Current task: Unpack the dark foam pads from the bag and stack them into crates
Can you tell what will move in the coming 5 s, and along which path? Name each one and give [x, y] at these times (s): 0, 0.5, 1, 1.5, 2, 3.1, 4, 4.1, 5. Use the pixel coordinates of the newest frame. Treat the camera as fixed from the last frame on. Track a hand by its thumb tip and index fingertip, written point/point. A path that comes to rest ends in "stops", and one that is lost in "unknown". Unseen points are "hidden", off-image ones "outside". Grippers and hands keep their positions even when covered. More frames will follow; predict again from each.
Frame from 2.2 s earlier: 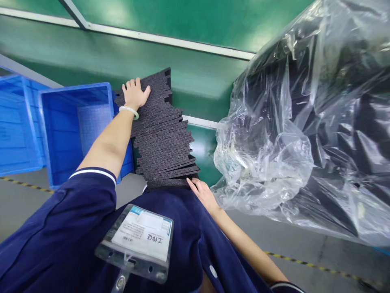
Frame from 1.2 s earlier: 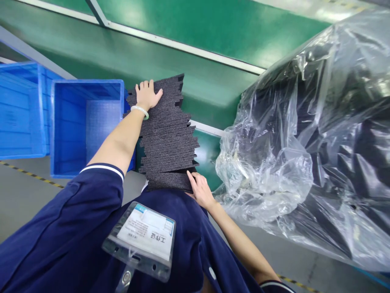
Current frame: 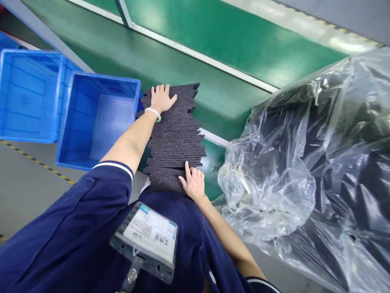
right hand: [179, 175]/[186, 161] [178, 175]/[183, 166] [179, 167]/[185, 153] [179, 166]/[183, 159] [178, 157]/[182, 145] [175, 146]/[181, 144] [173, 137]/[179, 136] [173, 137]/[180, 134] [172, 128]/[178, 125]

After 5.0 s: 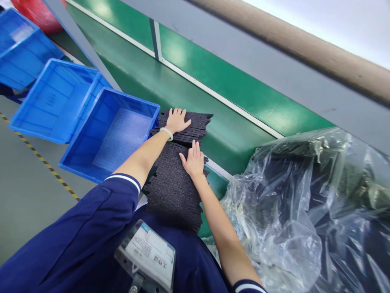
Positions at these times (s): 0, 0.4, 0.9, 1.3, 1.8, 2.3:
right hand: [180, 152]/[187, 150] [182, 142]/[192, 133] [182, 139]/[188, 138] [184, 136]/[193, 129] [186, 132]/[191, 133] [186, 132]/[191, 131]

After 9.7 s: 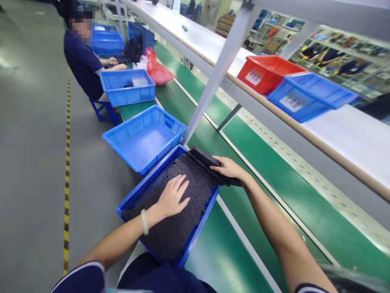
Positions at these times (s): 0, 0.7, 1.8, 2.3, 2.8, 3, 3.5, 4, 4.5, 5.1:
small bunch of dark foam pads: [216, 168] [256, 163] [264, 176] [269, 239] [283, 262] [290, 273] outside [242, 281] [247, 288] [243, 280]
small bunch of dark foam pads: hidden [215, 161] [215, 161] [209, 155] [267, 182] [269, 242] hidden hidden hidden hidden
left hand: [187, 196]/[188, 179] [207, 172]/[198, 165] [205, 161]/[205, 152] [208, 162]/[210, 155] [236, 171]/[243, 162] [236, 194]/[240, 189] [232, 208]/[233, 191] [195, 164]/[187, 162] [191, 159]/[179, 158] [186, 165]/[182, 161]
right hand: [212, 165]/[209, 163] [255, 166]/[257, 159] [266, 180]/[268, 177] [275, 238]/[273, 240] unknown

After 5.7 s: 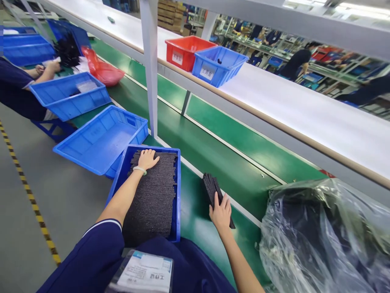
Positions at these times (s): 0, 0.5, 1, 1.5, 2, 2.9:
small bunch of dark foam pads: [216, 199] [210, 199] [203, 197] [197, 195] stops
single dark foam pad: hidden hidden [197, 190] [153, 144] [151, 140] [156, 153]
right hand: [212, 204]/[215, 192] [209, 200]/[206, 193] [213, 191]/[211, 190] [165, 137]/[157, 130] [159, 133]/[151, 127] [159, 155]/[152, 151]

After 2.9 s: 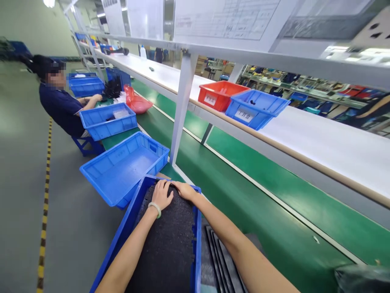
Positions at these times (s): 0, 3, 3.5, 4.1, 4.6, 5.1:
blue plastic crate: [155, 244] [155, 244] [155, 244] [177, 268] [178, 255] [194, 265]
small bunch of dark foam pads: [229, 260] outside outside outside outside outside
left hand: [172, 190]/[172, 182] [247, 256]/[252, 249] [229, 226]/[231, 218] [154, 214]/[160, 212] [148, 217]/[143, 209] [180, 199]/[176, 191]
right hand: [177, 188]/[170, 182] outside outside outside outside outside

